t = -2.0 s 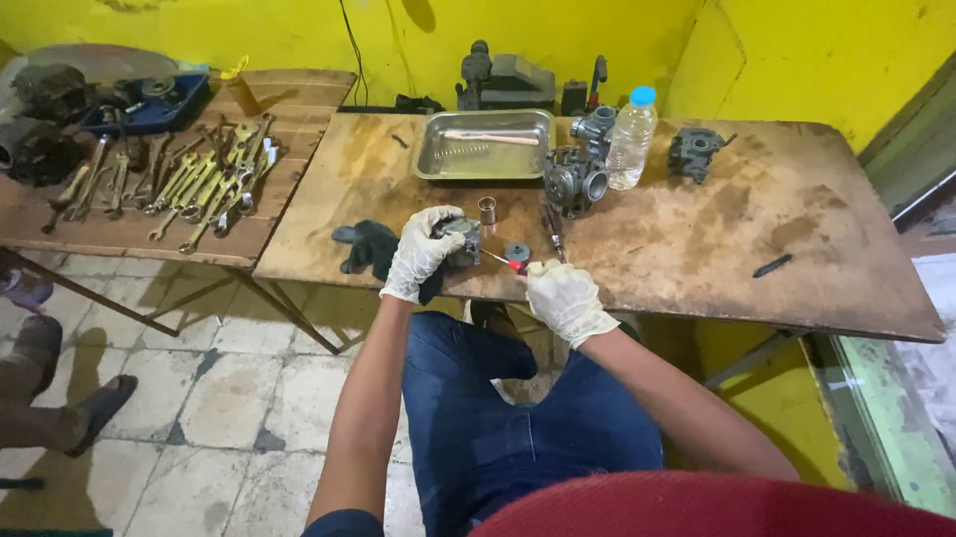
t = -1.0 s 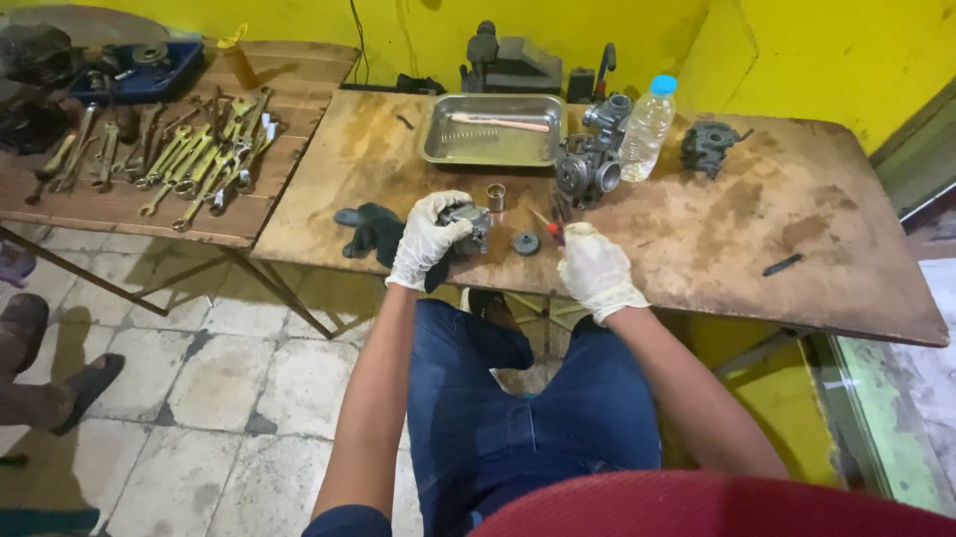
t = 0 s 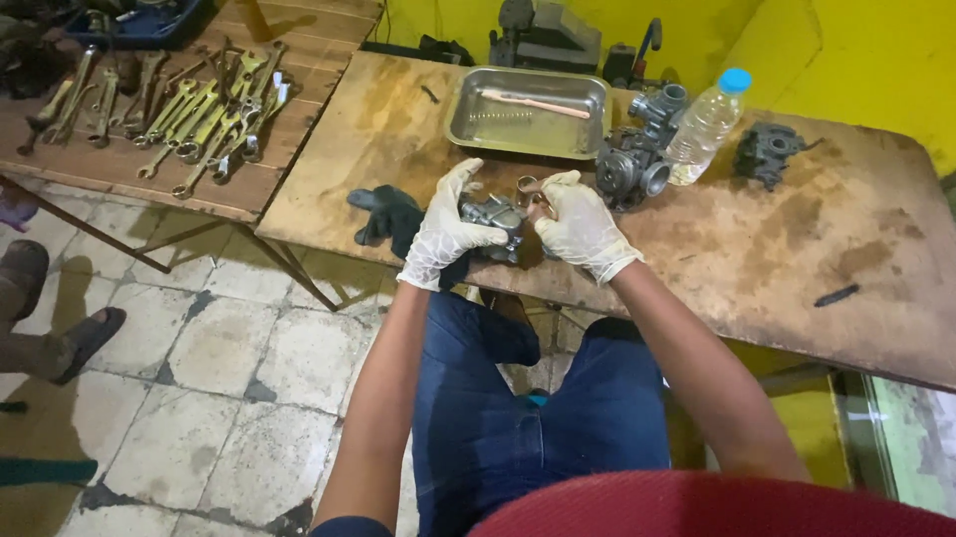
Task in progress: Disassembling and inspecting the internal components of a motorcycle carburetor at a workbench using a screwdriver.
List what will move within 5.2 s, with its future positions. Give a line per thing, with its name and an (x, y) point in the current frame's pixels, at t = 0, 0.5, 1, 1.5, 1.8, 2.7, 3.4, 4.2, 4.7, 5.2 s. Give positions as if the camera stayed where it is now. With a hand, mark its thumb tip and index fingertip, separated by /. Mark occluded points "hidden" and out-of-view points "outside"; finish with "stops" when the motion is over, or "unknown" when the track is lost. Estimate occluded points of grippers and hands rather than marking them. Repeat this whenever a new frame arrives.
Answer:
grey metal carburetor body: (491, 228) (490, 229) (480, 215) (482, 208) (477, 209) (471, 208) (474, 210) (474, 208) (482, 211) (484, 210)
metal coil spring: (500, 115) (500, 115) (500, 115) (500, 115) (500, 115) (500, 115) (510, 115) (522, 114) (519, 127) (506, 147)
left hand: (506, 244)/(477, 160) (457, 175)/(476, 158) (424, 178)/(450, 153) (489, 220)/(466, 160) (489, 220)/(464, 163) (486, 221)/(459, 161) (488, 224)/(462, 165) (491, 226)/(468, 161) (494, 242)/(480, 163) (500, 248)/(484, 165)
right hand: (524, 209)/(538, 201) (490, 264)/(495, 215) (491, 244)/(493, 206) (485, 234)/(499, 206) (521, 173)/(521, 161) (515, 130)/(516, 122) (524, 121)/(521, 108) (527, 123)/(533, 96) (532, 144)/(534, 121) (527, 159)/(514, 138)

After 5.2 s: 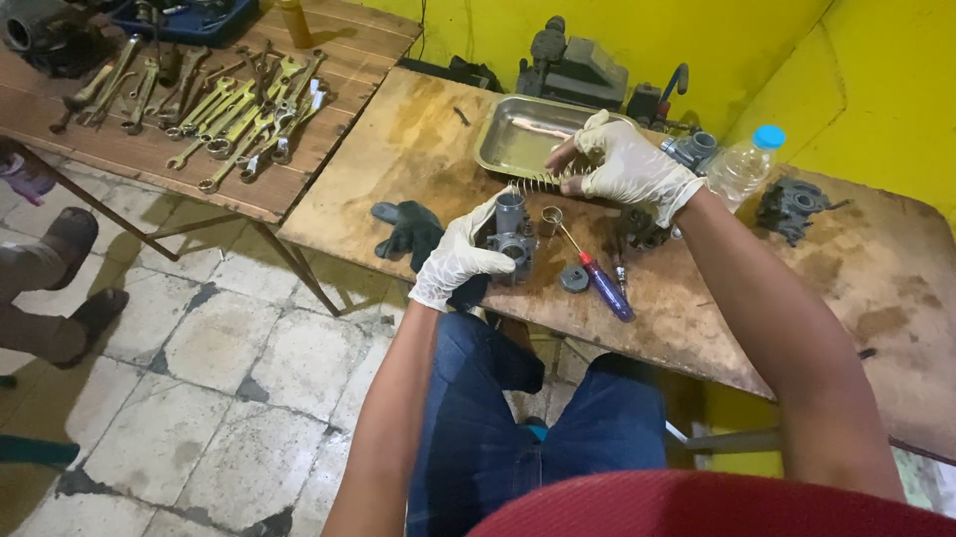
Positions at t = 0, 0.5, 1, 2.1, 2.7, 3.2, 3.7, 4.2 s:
metal coil spring: (541, 179) (550, 181) (539, 176) (510, 201) hidden hidden (524, 197) hidden
left hand: (523, 278)/(516, 194) (524, 276)/(518, 192) (524, 277)/(517, 193) (517, 273)/(513, 197) (513, 231)/(512, 190) (528, 246)/(525, 198) (522, 251)/(527, 201) (521, 253)/(525, 204)
right hand: (561, 194)/(551, 172) (559, 201)/(557, 161) (539, 186)/(551, 148) (538, 213)/(514, 205) (546, 221)/(502, 194) (539, 225)/(541, 225) (536, 191)/(525, 186) (519, 192)/(544, 178)

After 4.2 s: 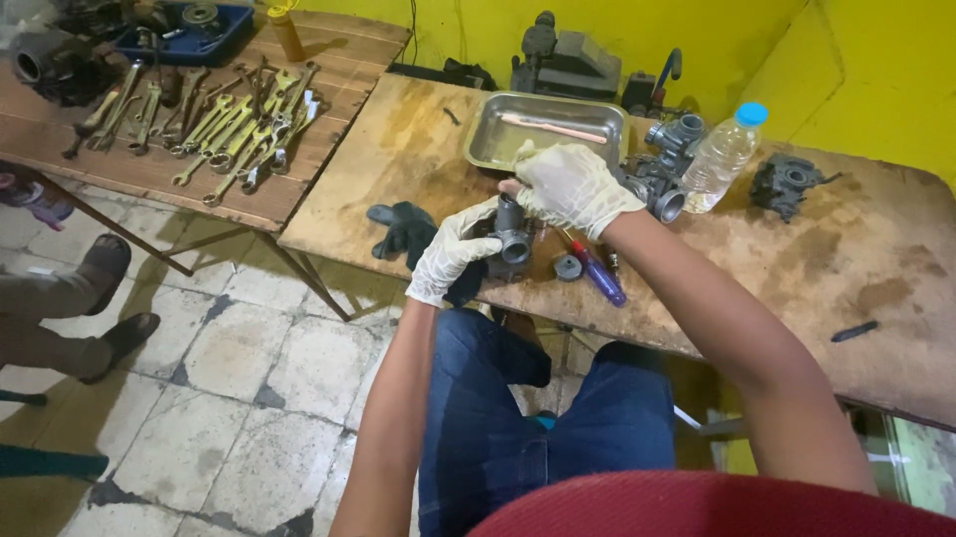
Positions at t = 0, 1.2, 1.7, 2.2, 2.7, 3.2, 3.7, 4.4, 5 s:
shiny cylindrical throttle slide: (538, 215) (538, 215) (541, 211) (546, 173) (541, 152) (522, 162) (516, 165) (520, 165) (514, 187)
right hand: (505, 185)/(530, 171) (524, 168)/(530, 192) (538, 222)/(550, 213) (545, 196)/(540, 164) (551, 164)/(539, 133) (544, 164)/(516, 142) (528, 170)/(505, 155) (534, 160)/(500, 144) (527, 187)/(504, 169)

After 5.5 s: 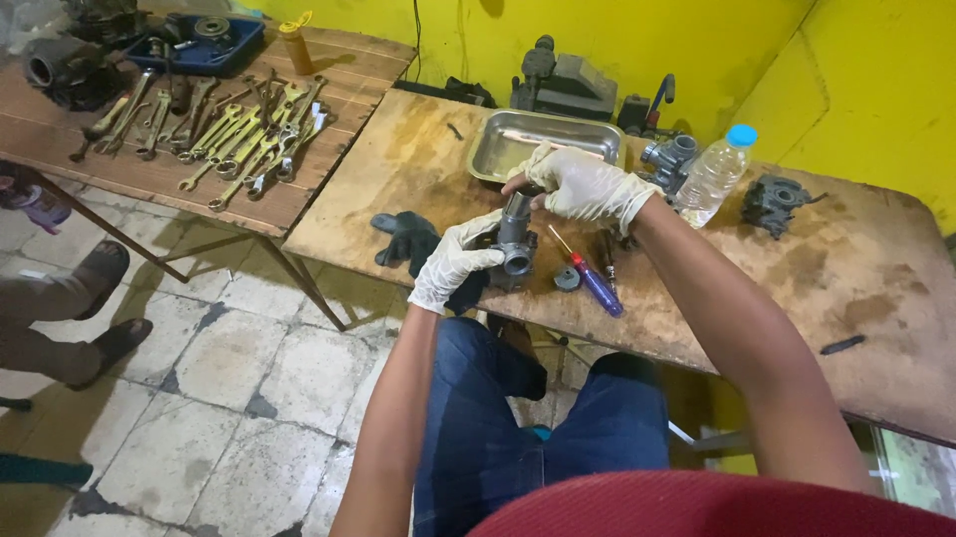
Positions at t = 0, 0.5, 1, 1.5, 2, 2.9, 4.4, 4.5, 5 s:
shiny cylindrical throttle slide: (517, 206) (516, 208) (525, 190) (530, 189) (529, 189) (528, 208) stops
right hand: (530, 212)/(503, 192) (529, 215)/(502, 198) (539, 195)/(518, 176) (543, 190)/(529, 179) (535, 197)/(520, 185) (525, 209)/(546, 201) (522, 214)/(544, 210) stops

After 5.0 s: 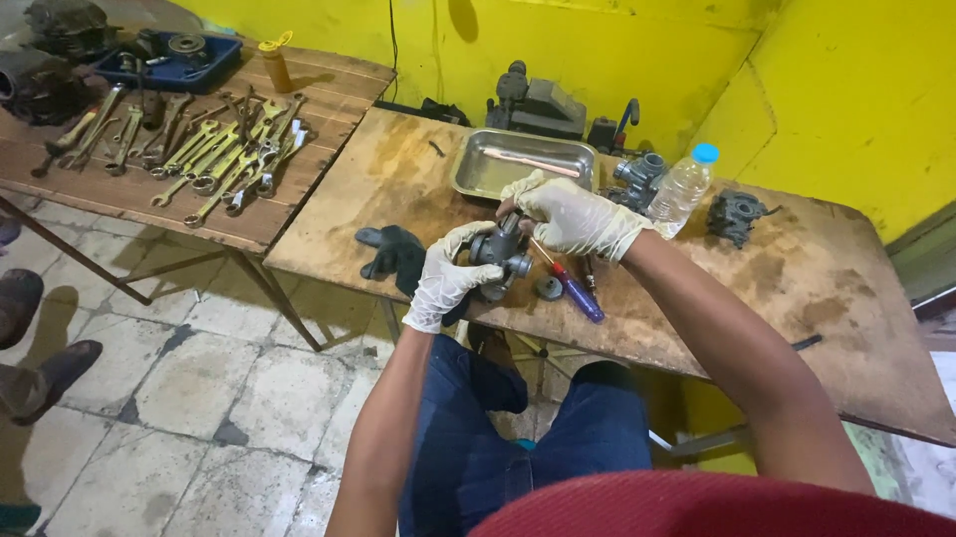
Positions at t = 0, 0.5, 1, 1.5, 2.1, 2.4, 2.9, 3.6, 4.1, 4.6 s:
right hand: (506, 227)/(529, 224) (507, 227)/(527, 221) (516, 228)/(539, 220) (511, 231)/(530, 221) (514, 231)/(535, 224) (510, 233)/(531, 226) (518, 230)/(540, 230) (504, 255)/(535, 253) (527, 231)/(518, 231) (517, 233)/(524, 226)

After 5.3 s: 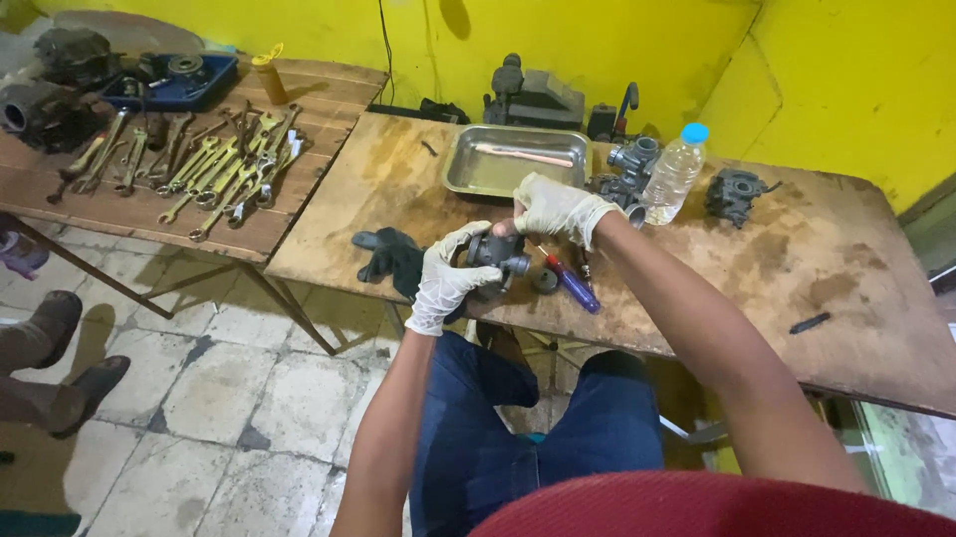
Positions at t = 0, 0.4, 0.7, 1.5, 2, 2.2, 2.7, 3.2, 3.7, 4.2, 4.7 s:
grey metal carburetor body: (496, 261) (500, 260) (502, 262) (508, 262) (505, 265) (505, 264) (496, 269) (482, 265) (482, 264) (481, 269) (479, 271)
round grey carburetor cap: (544, 280) (544, 280) (544, 280) (544, 280) (544, 280) (544, 280) (544, 280) (540, 273) (536, 265) (478, 234) (474, 242)
left hand: (504, 277)/(485, 224) (507, 278)/(488, 225) (509, 283)/(492, 228) (516, 278)/(500, 225) (522, 269)/(512, 218) (519, 264)/(507, 220) (512, 264)/(505, 225) (491, 255)/(478, 229) (487, 253)/(474, 230) (488, 256)/(476, 232) (485, 253)/(457, 217)
right hand: (499, 231)/(521, 230) (502, 233)/(528, 231) (513, 240)/(529, 239) (521, 240)/(521, 222) (522, 243)/(523, 230) (524, 236)/(525, 233) (522, 231)/(528, 233) (528, 303)/(533, 280) (543, 281)/(542, 270) (489, 240)/(467, 228) (489, 245)/(496, 237)

